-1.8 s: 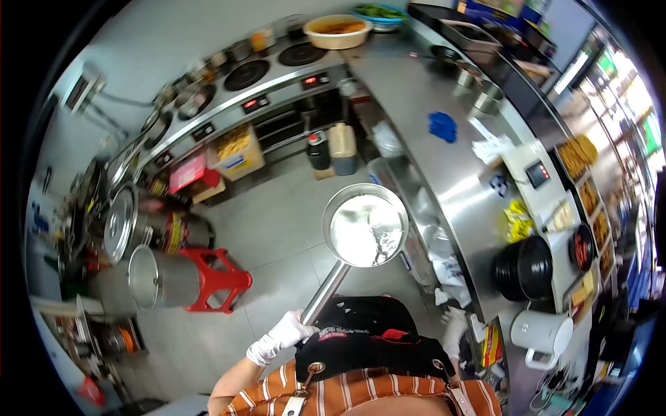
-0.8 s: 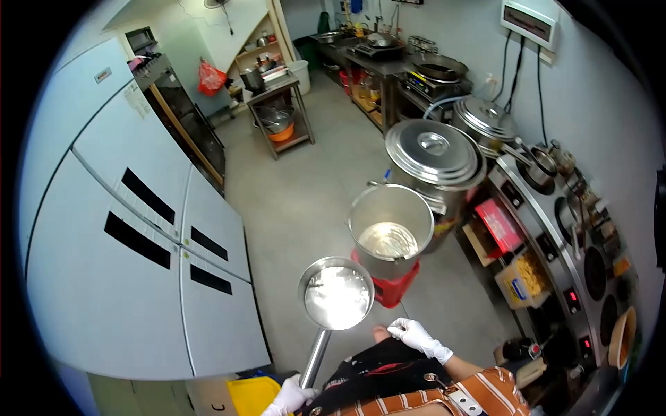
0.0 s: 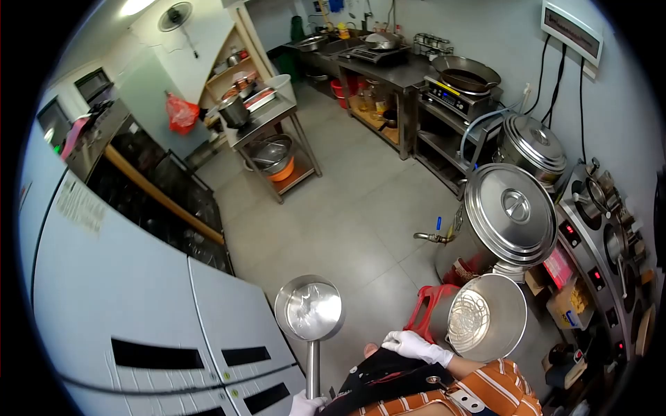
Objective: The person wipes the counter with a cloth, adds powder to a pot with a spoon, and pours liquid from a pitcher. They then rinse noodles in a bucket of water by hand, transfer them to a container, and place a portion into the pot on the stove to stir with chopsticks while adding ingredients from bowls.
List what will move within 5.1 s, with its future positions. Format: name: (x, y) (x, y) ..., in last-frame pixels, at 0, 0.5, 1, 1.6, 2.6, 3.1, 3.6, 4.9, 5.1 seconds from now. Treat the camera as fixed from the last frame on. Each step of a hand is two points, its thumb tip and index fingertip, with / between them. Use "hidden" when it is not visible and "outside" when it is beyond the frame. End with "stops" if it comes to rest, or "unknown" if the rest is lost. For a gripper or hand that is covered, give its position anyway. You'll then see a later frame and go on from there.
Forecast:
steel saucepan with long handle: (309, 309) (289, 172) (289, 102) (313, 59) (337, 40) (342, 41) (338, 48) (294, 91) (291, 92)
left hand: (327, 396)/(325, 395) (287, 237)/(285, 238) (279, 137)/(277, 138) (305, 78)/(303, 79) (323, 52)/(322, 52) (331, 50)/(329, 51) (336, 58)/(334, 60) (306, 88)/(305, 93) (303, 91)/(303, 97)
right hand: (384, 345)/(387, 343) (356, 226)/(360, 228) (342, 141)/(351, 144) (363, 98)/(370, 101) (398, 60)/(396, 63) (411, 39)/(410, 41) (401, 68)/(401, 69) (241, 105)/(240, 107) (247, 99)/(244, 100)

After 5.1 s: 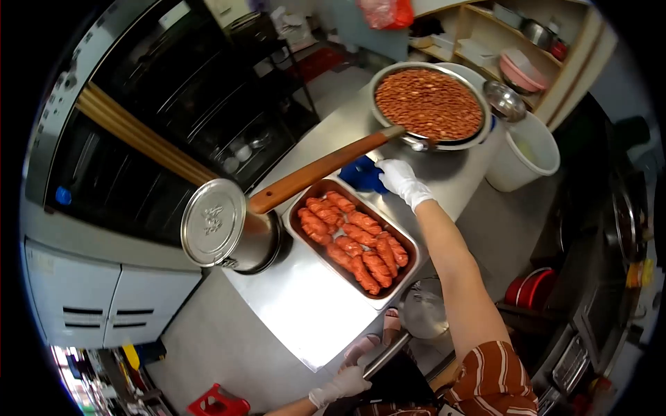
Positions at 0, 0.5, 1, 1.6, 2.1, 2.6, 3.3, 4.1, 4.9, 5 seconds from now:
steel saucepan with long handle: (426, 309) (443, 346) outside outside outside outside outside outside outside outside
blue cloth: (363, 175) (508, 397) outside outside outside outside outside outside outside outside
left hand: (369, 384)/(363, 374) (352, 394)/(350, 388) outside outside outside outside outside outside outside outside
right hand: (380, 175)/(376, 166) (487, 402)/(500, 394) outside outside outside outside outside outside outside outside

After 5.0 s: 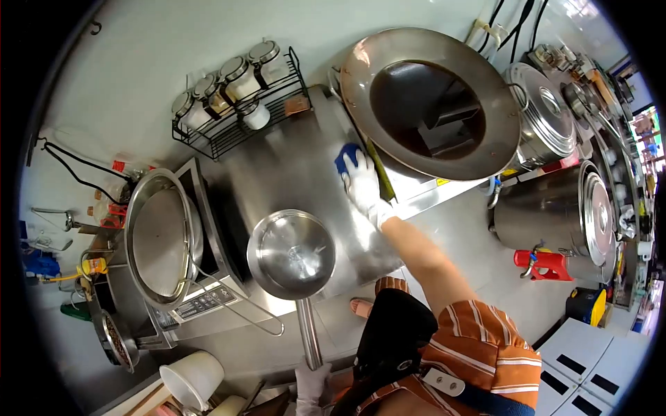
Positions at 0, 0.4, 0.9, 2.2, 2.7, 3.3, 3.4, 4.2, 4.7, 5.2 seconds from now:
steel saucepan with long handle: (291, 255) (289, 231) (287, 224) (292, 227) (285, 216) (285, 209) (287, 208) (271, 217) stops
blue cloth: (348, 159) (383, 221) (401, 180) (320, 103) (357, 176) (372, 217) (342, 210) (328, 206) (311, 209) (314, 227)
left hand: (328, 364)/(321, 363) (318, 346)/(313, 341) (315, 342)/(312, 342) (309, 331)/(303, 328) (304, 330)/(301, 327) (304, 327)/(299, 318) (298, 325)/(292, 316) (264, 347)/(251, 333) (161, 308)/(154, 297) (193, 125)/(190, 128)
right hand: (344, 175)/(346, 155) (386, 240)/(383, 222) (398, 195)/(397, 176) (324, 105)/(325, 96) (361, 188)/(365, 170) (377, 229)/(376, 208) (351, 220)/(352, 193) (310, 232)/(300, 223) (300, 233)/(291, 223) (401, 236)/(396, 227)

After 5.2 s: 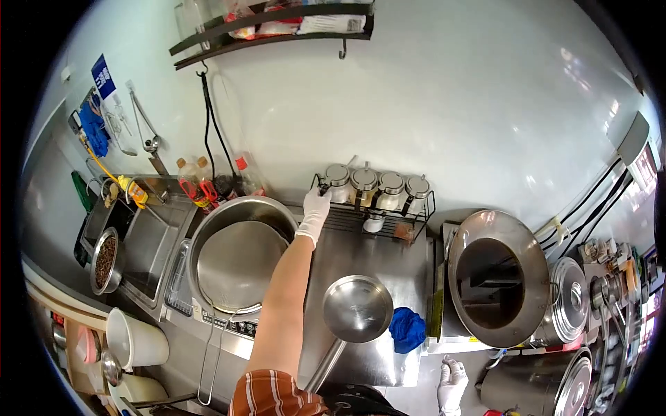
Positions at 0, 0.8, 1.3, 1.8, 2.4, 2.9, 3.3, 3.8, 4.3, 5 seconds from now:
glass jar of white powder with metal lid: (337, 183) (338, 193) (345, 299) (339, 334) (339, 338) (337, 337) (327, 331) (325, 328) (336, 330) (337, 328)
small metal spoon: (351, 162) (359, 168) (366, 290) (353, 343) (355, 344) (355, 335) (378, 315) (387, 311) (353, 333) (360, 326)
left hand: (327, 192)/(322, 191) (319, 189)/(321, 208) (323, 314)/(328, 322) (323, 356)/(326, 355) (327, 362)/(325, 358) (323, 359)/(322, 355) (315, 352)/(316, 351) (311, 346)/(312, 351) (325, 351)/(324, 350) (325, 349)/(324, 348)
right hand: (443, 366)/(445, 360) (433, 339)/(433, 331) (388, 302)/(394, 269) (363, 344)/(360, 339) (365, 344)/(363, 340) (371, 331)/(366, 328) (404, 311)/(396, 311) (391, 312)/(391, 306) (365, 338)/(362, 333) (379, 322)/(372, 320)

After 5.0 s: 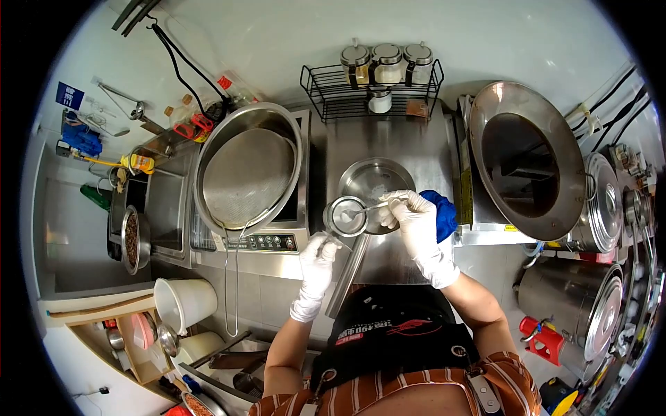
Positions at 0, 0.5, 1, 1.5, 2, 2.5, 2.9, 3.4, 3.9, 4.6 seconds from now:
glass jar of white powder with metal lid: (347, 216) (346, 214) (347, 213) (346, 214) (341, 214) (334, 211) (350, 196) (320, 87) (322, 68) (317, 69)
small metal spoon: (370, 208) (368, 205) (368, 204) (371, 203) (381, 196) (408, 182) (358, 195) (327, 54) (326, 38) hidden
left hand: (336, 243)/(337, 243) (335, 239)/(336, 241) (337, 241)/(337, 236) (337, 241)/(336, 237) (330, 237)/(332, 241) (323, 235)/(326, 241) (335, 220)/(339, 227) (303, 91)/(315, 102) (308, 61)/(319, 70) (347, 306)/(324, 278)
right hand: (393, 201)/(384, 199) (387, 203)/(379, 198) (382, 207)/(377, 200) (379, 206)/(372, 202) (408, 190)/(399, 188) (424, 184)/(418, 178) (368, 197)/(366, 192) (444, 221)/(444, 206) (466, 261)/(464, 254) (207, 68)/(215, 52)

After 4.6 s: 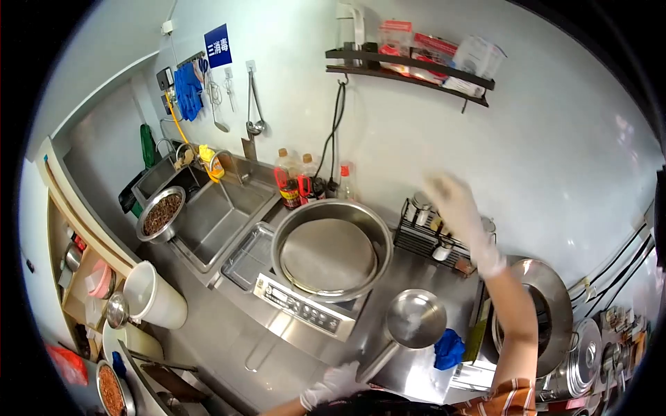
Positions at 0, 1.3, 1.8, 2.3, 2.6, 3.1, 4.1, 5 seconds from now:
glass oil pitcher with white top: (350, 33) (346, 14) (421, 219) (459, 315) (453, 316) (447, 314) (450, 293) (458, 300)
left hand: (371, 389)/(356, 363) (341, 371)/(347, 367) stops
right hand: (426, 188)/(427, 179) outside (449, 182)/(437, 182) (457, 311)/(457, 302) (452, 315)/(452, 306) (441, 315)/(439, 308) (438, 299)/(430, 295) (438, 306)/(434, 301)

